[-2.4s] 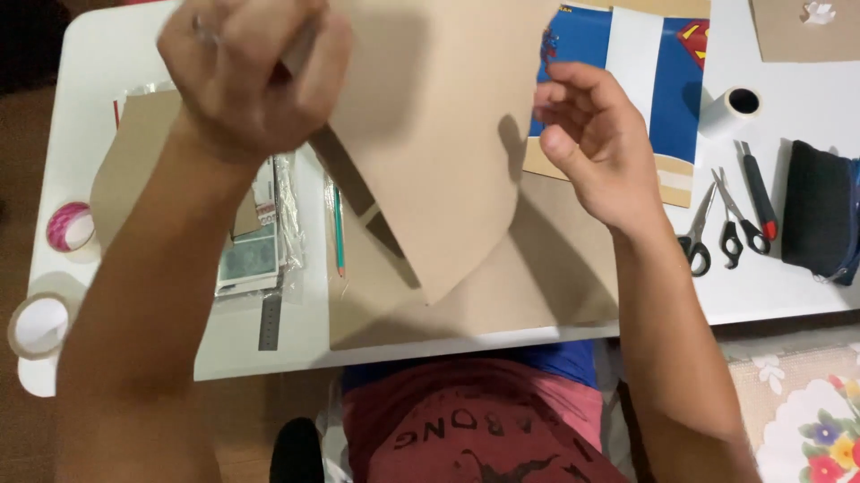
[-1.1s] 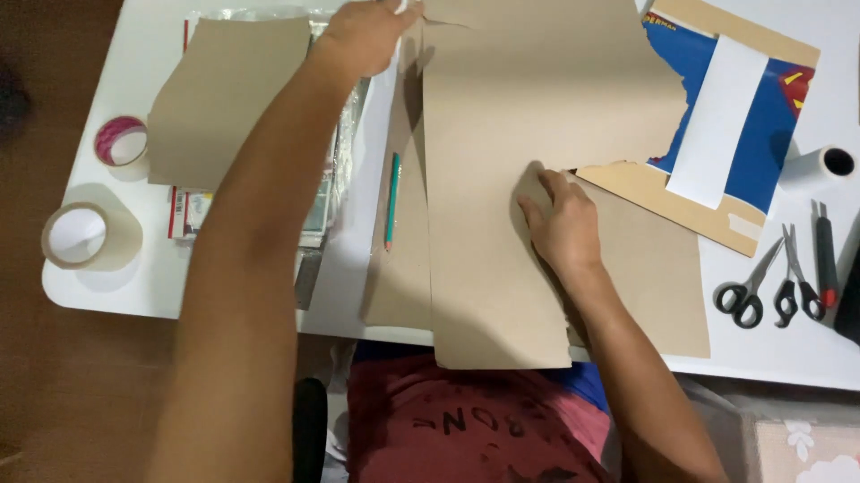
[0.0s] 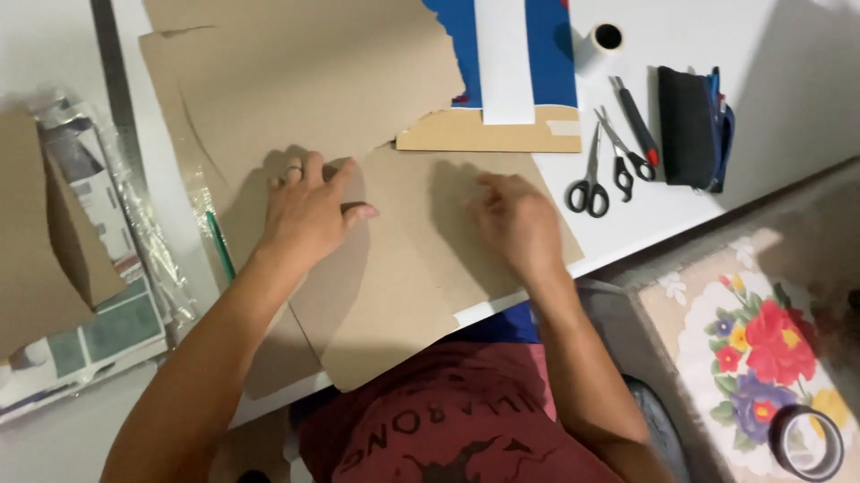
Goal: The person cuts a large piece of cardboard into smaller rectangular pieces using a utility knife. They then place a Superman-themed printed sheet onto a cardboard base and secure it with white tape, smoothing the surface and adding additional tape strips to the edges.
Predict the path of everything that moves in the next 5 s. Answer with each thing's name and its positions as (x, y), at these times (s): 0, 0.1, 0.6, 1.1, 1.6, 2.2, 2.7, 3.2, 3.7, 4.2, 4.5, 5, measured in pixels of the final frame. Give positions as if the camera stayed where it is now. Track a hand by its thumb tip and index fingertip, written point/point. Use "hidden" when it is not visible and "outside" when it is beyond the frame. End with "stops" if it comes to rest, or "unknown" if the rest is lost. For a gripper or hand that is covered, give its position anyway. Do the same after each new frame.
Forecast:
black and red utility knife: (637, 123) (637, 123) (637, 123) (630, 115) (381, 211) (321, 172) (321, 174) (239, 211) (201, 231) (243, 197) (288, 81) (266, 90)
left hand: (373, 211)/(355, 169) (375, 207)/(351, 169) (361, 226)/(340, 189) (364, 225)/(338, 190) (404, 238)/(396, 201) (318, 176)/(314, 176) (318, 177)/(307, 184) (222, 222)/(223, 223) (168, 246)/(177, 247) (252, 199)/(235, 204) (308, 92)/(310, 117) (294, 87)/(297, 109)
right hand: (476, 223)/(475, 190) (537, 200)/(545, 178) (576, 153)/(578, 144) (636, 144)/(649, 136) (401, 235)/(395, 222) (362, 221)/(332, 143) (364, 223)/(336, 145) (364, 222)/(334, 145) (361, 222)/(333, 145) (361, 223)/(335, 145) (374, 218)/(372, 141) (361, 181)/(371, 154)

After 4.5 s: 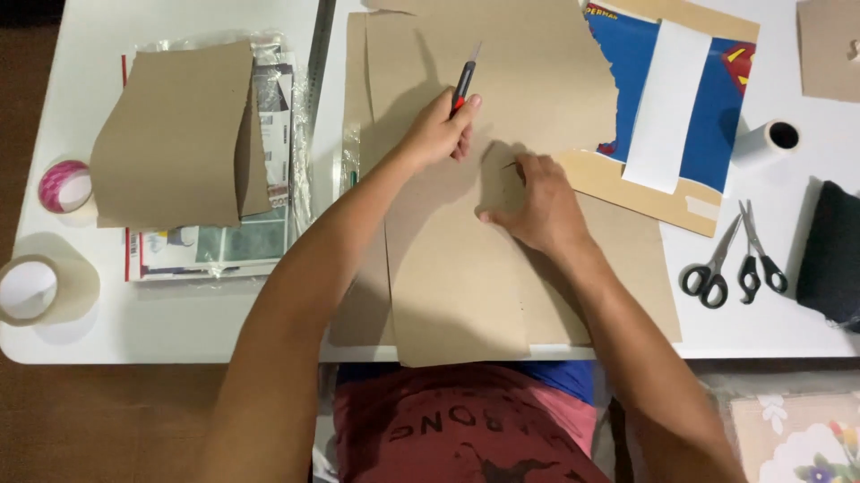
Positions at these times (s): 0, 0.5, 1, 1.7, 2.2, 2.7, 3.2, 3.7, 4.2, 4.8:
black and red utility knife: (464, 86) (442, 87) (472, 99) (475, 104) (475, 102) (470, 97) (463, 102) (442, 154) (463, 156) (470, 161)
left hand: (476, 100)/(466, 121) (466, 92)/(458, 111) (501, 170)/(465, 131) (503, 174)/(469, 133) (507, 171)/(470, 131) (496, 171)/(467, 132) (479, 165)/(464, 133) (457, 155)/(436, 158) (459, 153)/(453, 158) (464, 162)/(455, 169)
right hand: (487, 228)/(512, 160) (497, 192)/(509, 171) (482, 193)/(508, 191) (492, 192)/(513, 209) (497, 180)/(505, 205) (473, 241)/(492, 242) (479, 277)/(499, 271) (491, 203)/(517, 167) (484, 196)/(497, 146) (481, 198)/(497, 151)

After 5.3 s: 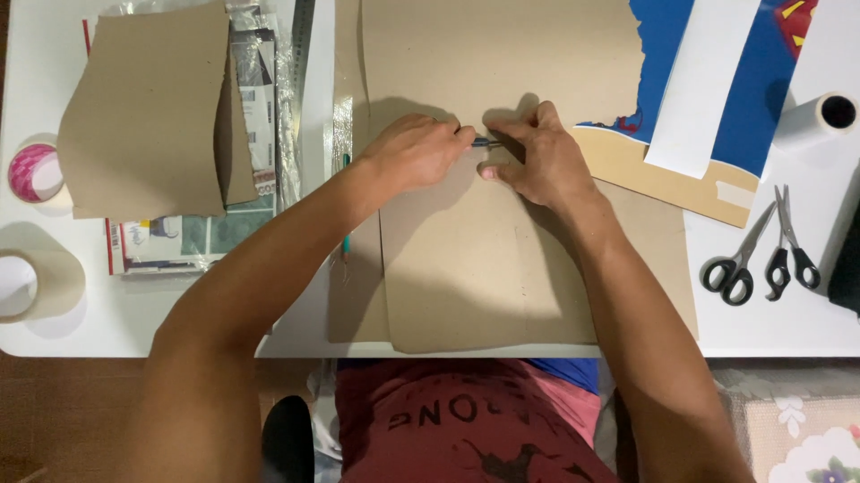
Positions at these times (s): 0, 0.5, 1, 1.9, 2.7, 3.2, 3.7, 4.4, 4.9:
large brown cardboard sheet with torn edge: (494, 83) (494, 83) (494, 83) (494, 83) (494, 83) (495, 80) (500, 72) stops
black and red utility knife: (470, 141) (458, 143) (414, 145) (345, 153) (366, 133) (352, 139) (349, 137) (339, 135) (337, 133)
left hand: (460, 141)/(449, 149) (443, 143)/(436, 150) (396, 146)/(393, 152) (322, 160)/(323, 161) (383, 149)/(369, 154) (395, 179)/(357, 157) (407, 167)/(369, 161) (389, 158)/(363, 152) (388, 157)/(364, 146)
right hand: (489, 174)/(492, 127) (488, 174)/(491, 129) (486, 173)/(492, 128) (489, 173)/(493, 129) (490, 173)/(492, 127) (488, 172)/(490, 128) (458, 165)/(436, 137) (416, 144)/(384, 148) (422, 139)/(386, 139)

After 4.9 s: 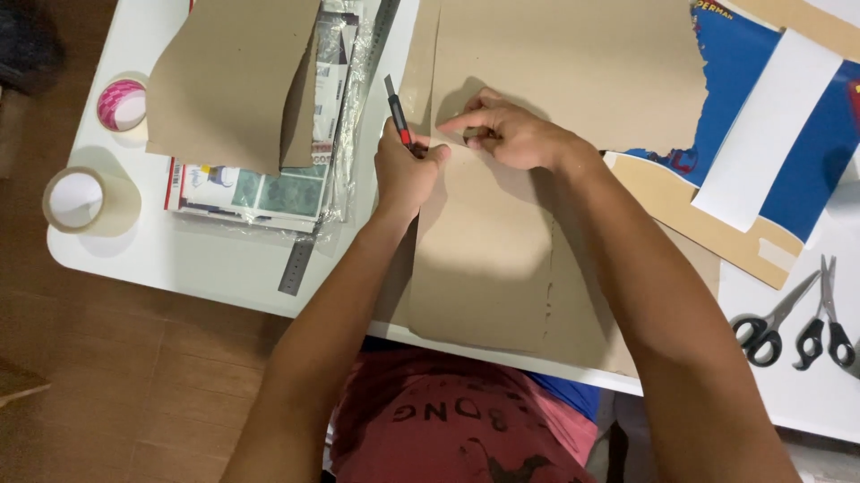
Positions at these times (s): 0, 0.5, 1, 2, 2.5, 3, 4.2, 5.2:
large brown cardboard sheet with torn edge: (564, 87) (571, 80) (558, 65) (555, 60) (547, 68) (546, 65) (555, 63) (557, 64)
small rectangular cardboard piece: hidden hidden hidden hidden hidden (504, 264) (509, 264) (504, 290)
black and red utility knife: (399, 121) (396, 107) (411, 96) (400, 141) (406, 151) (406, 155) (395, 164) (403, 216)
left hand: (442, 152)/(421, 137) (460, 132)/(418, 129) (492, 110)/(440, 115) (452, 159)/(418, 165) (451, 166)/(427, 156) (451, 170)/(430, 167) (448, 179)/(420, 173) (446, 237)/(418, 238)
right hand: (477, 141)/(443, 135) (473, 199)/(491, 85) (525, 127)/(520, 125) (455, 151)/(436, 144) (453, 149)/(442, 158) (456, 150)/(441, 165) (475, 121)/(434, 130) (483, 150)/(472, 110)

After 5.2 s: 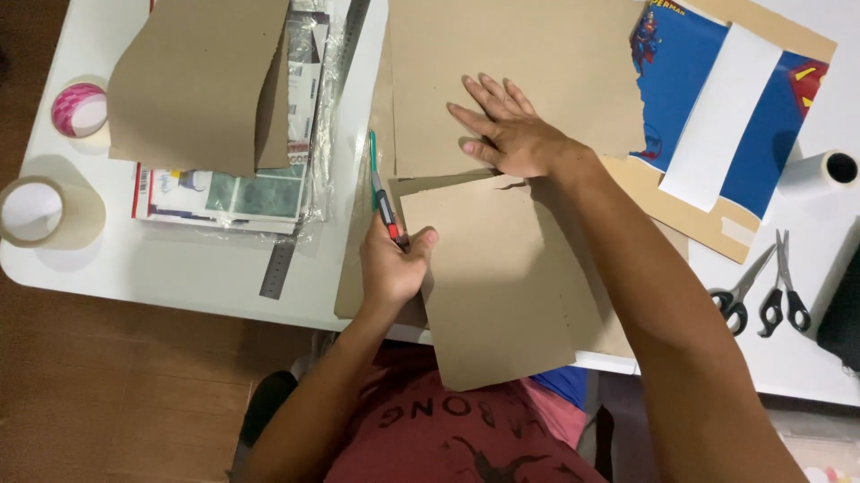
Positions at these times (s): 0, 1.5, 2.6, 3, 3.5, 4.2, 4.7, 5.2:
small rectangular cardboard piece: (490, 282) (467, 262) (558, 284) (654, 258) (669, 189) (583, 239) (530, 270) (522, 267)
black and red utility knife: (387, 215) (359, 201) (499, 176) (562, 175) (645, 55) (465, 146) (492, 217) (583, 251)
left hand: (431, 233)/(403, 235) (415, 212)/(382, 222) (523, 223)/(501, 197) (566, 230)/(548, 197) (629, 114)/(626, 80) (496, 204)/(474, 170) (499, 240)/(476, 216) (568, 258)/(562, 257)
right hand: (463, 145)/(450, 107) (544, 191)/(540, 165) (645, 271)/(659, 256) (736, 315)/(767, 311) (714, 278)/(730, 268) (670, 282)/(700, 292) (541, 318)/(565, 280) (508, 320)/(546, 278)

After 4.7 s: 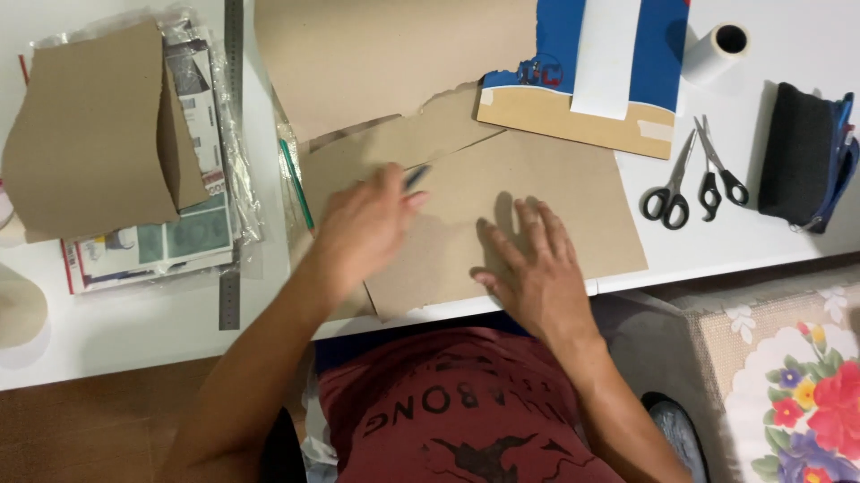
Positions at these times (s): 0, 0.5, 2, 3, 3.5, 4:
small rectangular cardboard piece: (464, 225) (458, 226) (458, 226) (448, 239) (457, 203) (443, 176)
black and red utility knife: (406, 185) (507, 192) (327, 287) (453, 159) (395, 196) (280, 198)
left hand: (417, 205)/(392, 189) (496, 203)/(491, 205) (304, 309)/(313, 295) (450, 217)/(438, 166) (442, 311)/(398, 204) (365, 217)/(298, 205)
right hand: (485, 268)/(495, 224) (455, 279)/(483, 229) (455, 283)/(486, 229) (515, 238)/(559, 184) (545, 213)/(549, 163) (508, 208)/(533, 128)

